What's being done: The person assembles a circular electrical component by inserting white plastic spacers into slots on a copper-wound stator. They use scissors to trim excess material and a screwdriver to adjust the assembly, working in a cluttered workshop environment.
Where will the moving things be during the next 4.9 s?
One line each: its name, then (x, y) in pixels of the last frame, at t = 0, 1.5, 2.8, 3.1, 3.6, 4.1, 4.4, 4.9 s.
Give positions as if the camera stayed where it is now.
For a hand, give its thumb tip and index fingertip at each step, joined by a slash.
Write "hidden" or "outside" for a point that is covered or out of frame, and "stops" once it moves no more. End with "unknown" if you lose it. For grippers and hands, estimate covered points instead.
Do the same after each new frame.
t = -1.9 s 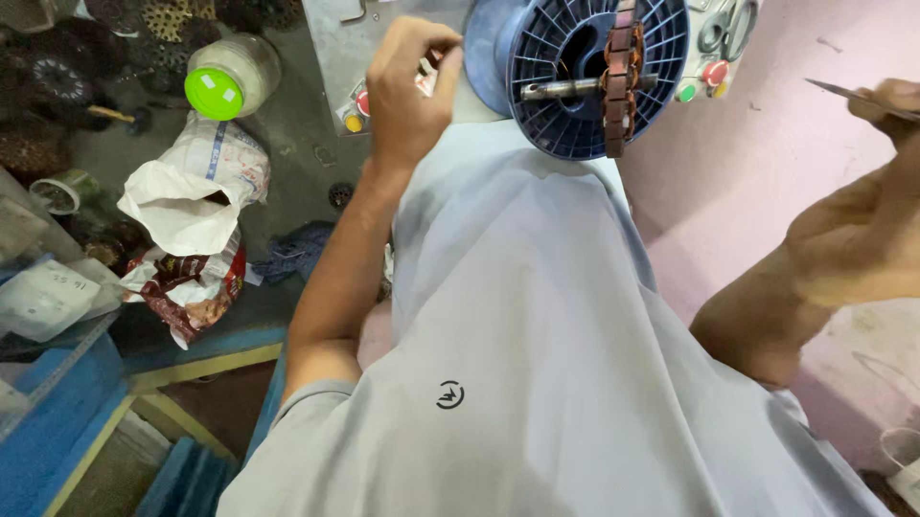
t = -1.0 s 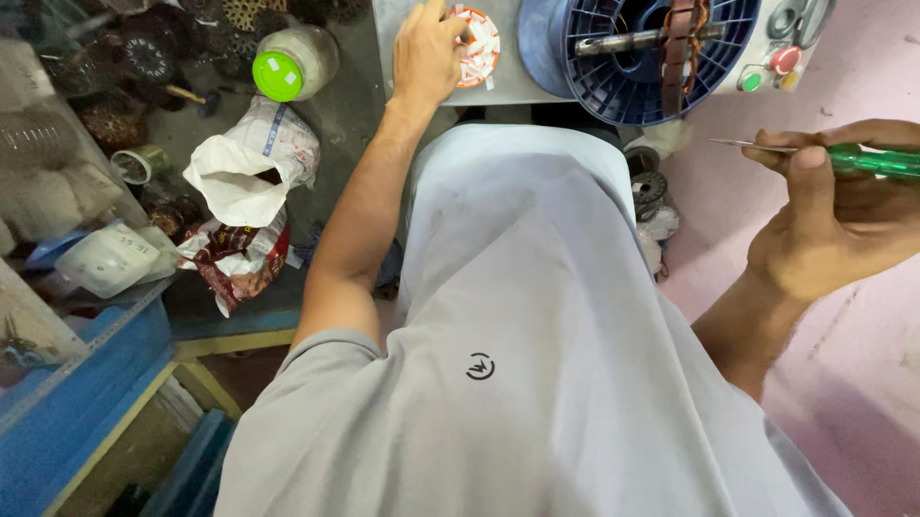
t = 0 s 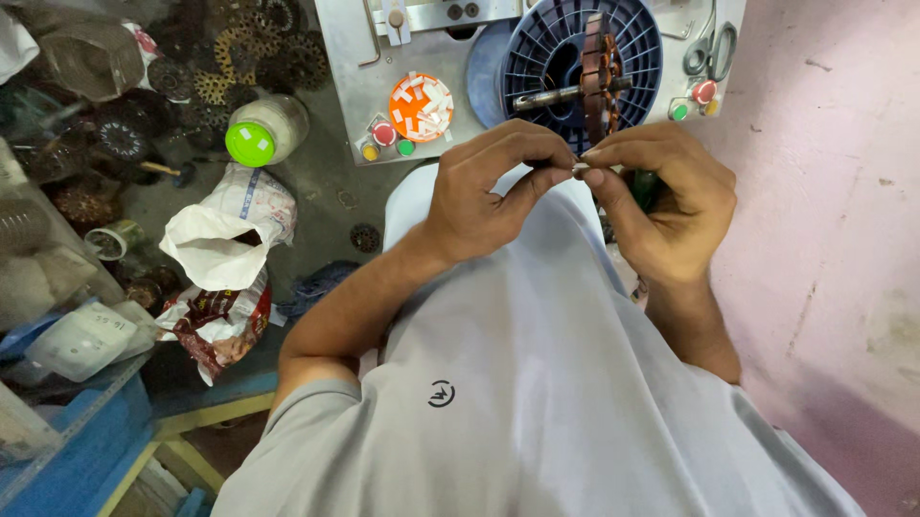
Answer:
green-handled screwdriver: (645, 187) (648, 140) (664, 90) (755, 60) (698, 156) (657, 105) (700, 94) (645, 118)
copper-wound stator: (598, 83) (584, 111) (602, 109) (608, 102) (593, 107) (586, 113) (589, 116) (609, 106)
white plastic spacer: (579, 168) (595, 104) hidden hidden hidden hidden hidden hidden
left hand: (564, 169)/(564, 157) (574, 121)/(583, 77) (585, 118)/(602, 55) (605, 173)/(607, 35) (574, 134)/(590, 49) (575, 116)/(590, 59) (573, 112)/(589, 75) (572, 94)/(584, 52)
right hand: (588, 169)/(603, 165) (605, 108)/(608, 104) (620, 112)/(642, 84) (739, 59)/(796, 8) (652, 138)/(755, 149) (628, 111)/(698, 110) (642, 91)/(755, 57) (632, 108)/(658, 103)

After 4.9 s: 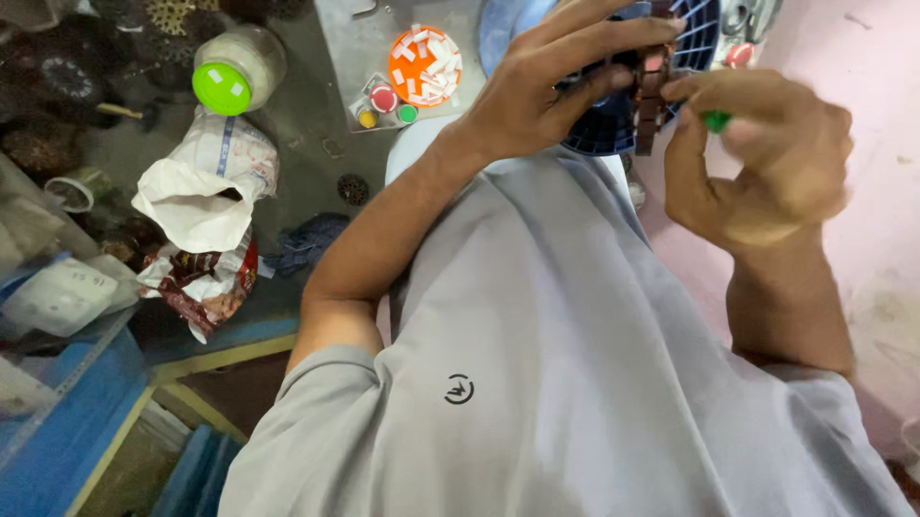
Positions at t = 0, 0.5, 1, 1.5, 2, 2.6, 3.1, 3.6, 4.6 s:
green-handled screwdriver: (714, 121) (822, 193) (804, 226) (760, 232) (670, 215) (716, 139) (708, 132) (696, 109) (793, 10)
copper-wound stator: (651, 83) (655, 59) (655, 59) (655, 59) (655, 59) (631, 73) (633, 80) (636, 84) (644, 56)
white plastic spacer: hidden hidden hidden (473, 64) (600, 186) (658, 89) (651, 81) hidden hidden
left hand: (613, 72)/(639, 23) (459, 105)/(459, 104) (465, 100)/(462, 84) (472, 75)/(467, 71) (590, 188)/(585, 172) (607, 88)/(619, 16) (618, 99)/(644, 24) (617, 82)/(643, 25) (629, 145)/outside
right hand: (692, 101)/(742, 111) (786, 159)/outside (756, 190)/(909, 217) (705, 214)/(737, 185) (604, 187)/(621, 178) (669, 99)/(682, 93) (657, 88)/(668, 83) (654, 93)/(663, 81) (743, 46)/outside

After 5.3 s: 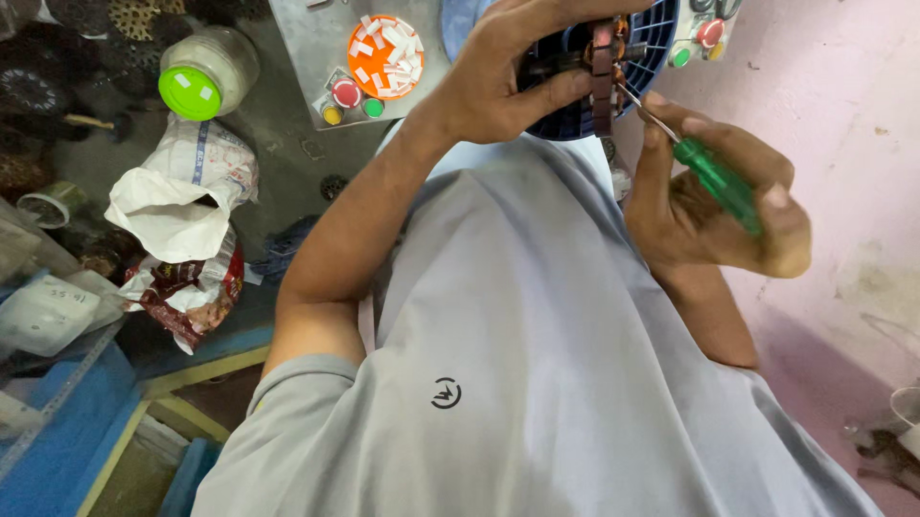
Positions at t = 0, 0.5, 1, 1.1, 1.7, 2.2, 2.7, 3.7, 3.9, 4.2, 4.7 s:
green-handled screwdriver: (700, 161) (722, 79) outside (720, 49) (816, 12) (773, 43) (845, 124) (659, 123) (666, 122) (659, 124) (652, 77)
copper-wound stator: (605, 69) (598, 63) (594, 67) (592, 65) (640, 57) (640, 57) (640, 57) (586, 61) (588, 70) (599, 66) (592, 72)
white plastic spacer: hidden hidden hidden hidden hidden hidden (759, 142) (610, 68) (606, 71) (604, 66) hidden
left hand: (589, 88)/(611, 5) (587, 76)/(614, 3) (592, 62)/(618, 3) (596, 67)/(622, 6) (397, 58)/(384, 41) (384, 44)/(379, 38) (742, 144)/(757, 127) (557, 87)/outside (572, 93)/(592, 4) (576, 82)/(592, 10) (562, 70)/(587, 4)
right hand: (664, 128)/(773, 191) (674, 77)/(805, 67) (670, 33)/outside (658, 58)/(767, 20) outside (776, 5)/outside (765, 149)/(790, 109) (618, 83)/(630, 75) (611, 80)/(628, 68) (612, 73)/(622, 67) (617, 84)/(616, 63)

